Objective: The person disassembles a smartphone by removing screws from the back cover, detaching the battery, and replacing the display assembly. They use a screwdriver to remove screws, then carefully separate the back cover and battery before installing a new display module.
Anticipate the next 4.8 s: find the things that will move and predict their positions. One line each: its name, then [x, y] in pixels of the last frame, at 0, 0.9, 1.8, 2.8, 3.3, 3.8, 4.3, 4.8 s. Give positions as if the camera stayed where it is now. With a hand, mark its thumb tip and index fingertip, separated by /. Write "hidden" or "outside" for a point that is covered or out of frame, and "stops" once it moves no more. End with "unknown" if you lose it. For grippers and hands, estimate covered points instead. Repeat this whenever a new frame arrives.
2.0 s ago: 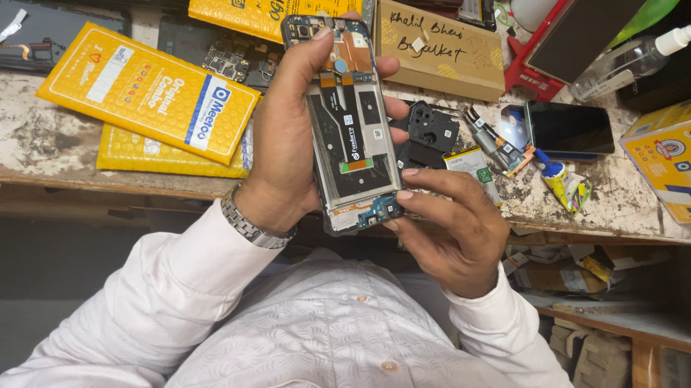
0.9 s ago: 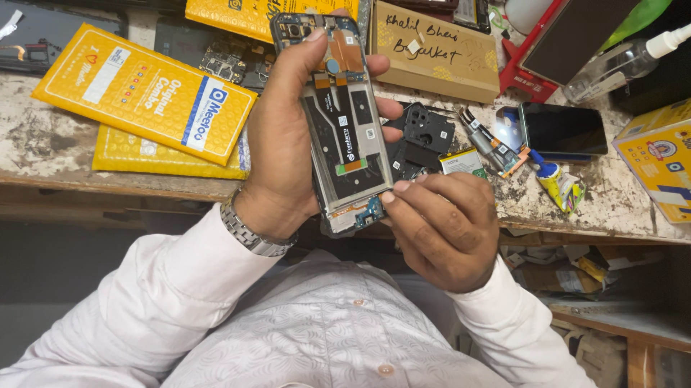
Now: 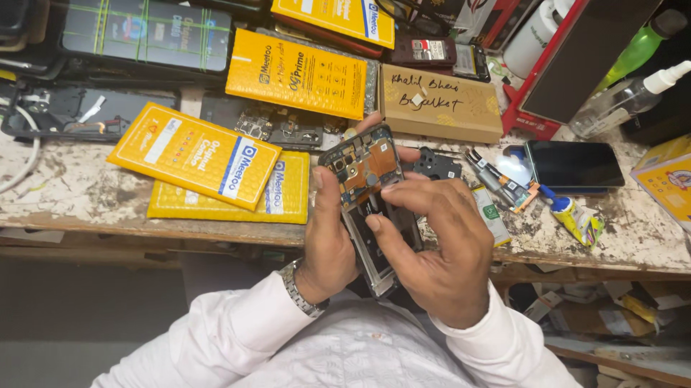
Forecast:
left hand: [315, 169]/[374, 118] [349, 171]/[366, 120] [354, 169]/[361, 116] stops
right hand: [376, 218]/[392, 193] [384, 213]/[392, 200] [372, 221]/[374, 192] [369, 223]/[363, 193] [368, 222]/[366, 194] [370, 225]/[363, 197] [369, 222]/[366, 193] [368, 223]/[368, 196]

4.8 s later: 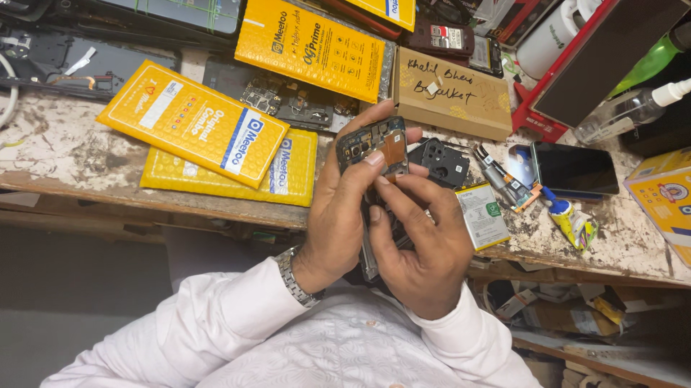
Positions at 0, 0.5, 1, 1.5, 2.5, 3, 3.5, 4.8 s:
left hand: [371, 157]/[386, 105] [369, 157]/[381, 107] [367, 154]/[381, 108] [367, 154]/[383, 104] [373, 155]/[394, 119] [373, 154]/[391, 123] [377, 152]/[402, 119] [363, 145]/[400, 110]
right hand: [378, 210]/[384, 181] [377, 213]/[378, 179] [379, 216]/[377, 179] [382, 211]/[396, 175] [381, 212]/[393, 179] [383, 211]/[387, 180] [387, 208]/[385, 184] [382, 205]/[398, 187]

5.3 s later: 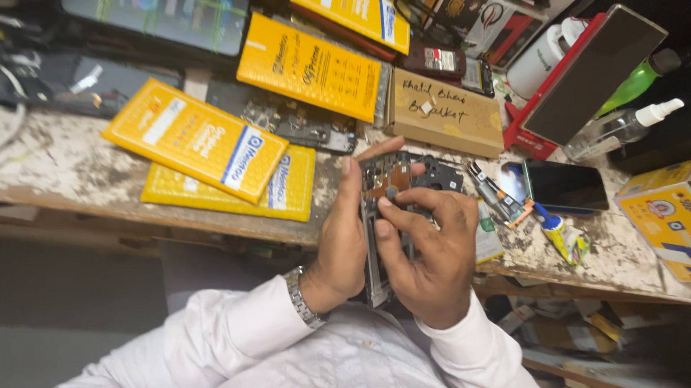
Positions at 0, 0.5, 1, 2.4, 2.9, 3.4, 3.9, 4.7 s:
opened smartphone with exposed circuit board: [387, 228] [396, 230] [402, 231] [385, 234] [384, 235] [394, 235] [382, 212] [384, 217]
left hand: [342, 160]/[401, 139] [350, 163]/[412, 158] [355, 164]/[426, 163] [365, 169]/[420, 169] [400, 196]/[417, 176] [406, 201]/[427, 177] [390, 171]/[406, 138] [378, 181]/[380, 170]
right hand: [381, 224]/[384, 205] [435, 196]/[453, 161] [442, 201]/[450, 184] [414, 203]/[419, 177] [412, 201]/[419, 175] [430, 197]/[438, 167] [437, 191]/[440, 163] [405, 204]/[405, 179]

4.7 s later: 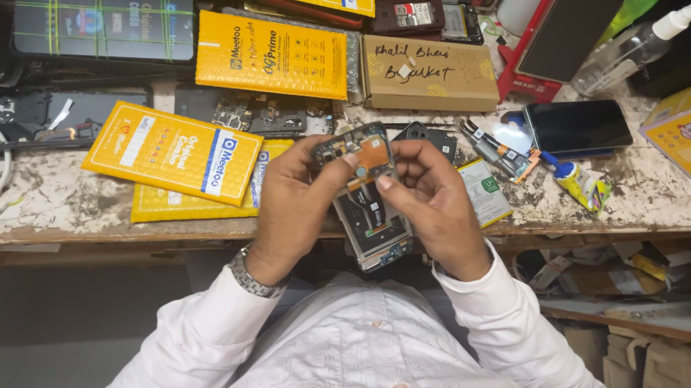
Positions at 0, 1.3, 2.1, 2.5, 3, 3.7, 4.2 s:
opened smartphone with exposed circuit board: [365, 197] [367, 183] [351, 178] [358, 182] [361, 184] [362, 183] [368, 180]
white phone battery with yellow edges and green sticker: [482, 195] [482, 195] [479, 188] [493, 184] [470, 203] [380, 212] [381, 203]
left hand: [351, 159]/[353, 147] [351, 152]/[356, 140] [316, 145]/[316, 129] [327, 146]/[330, 130] [332, 145]/[339, 134] [339, 145]/[345, 133] [341, 145]/[347, 134]
right hand: [385, 180]/[383, 152] [357, 200]/[355, 179] [463, 209]/[503, 179] [474, 206]/[527, 164] [496, 203]/[522, 172] [406, 217]/[418, 183] [399, 207]/[421, 190]

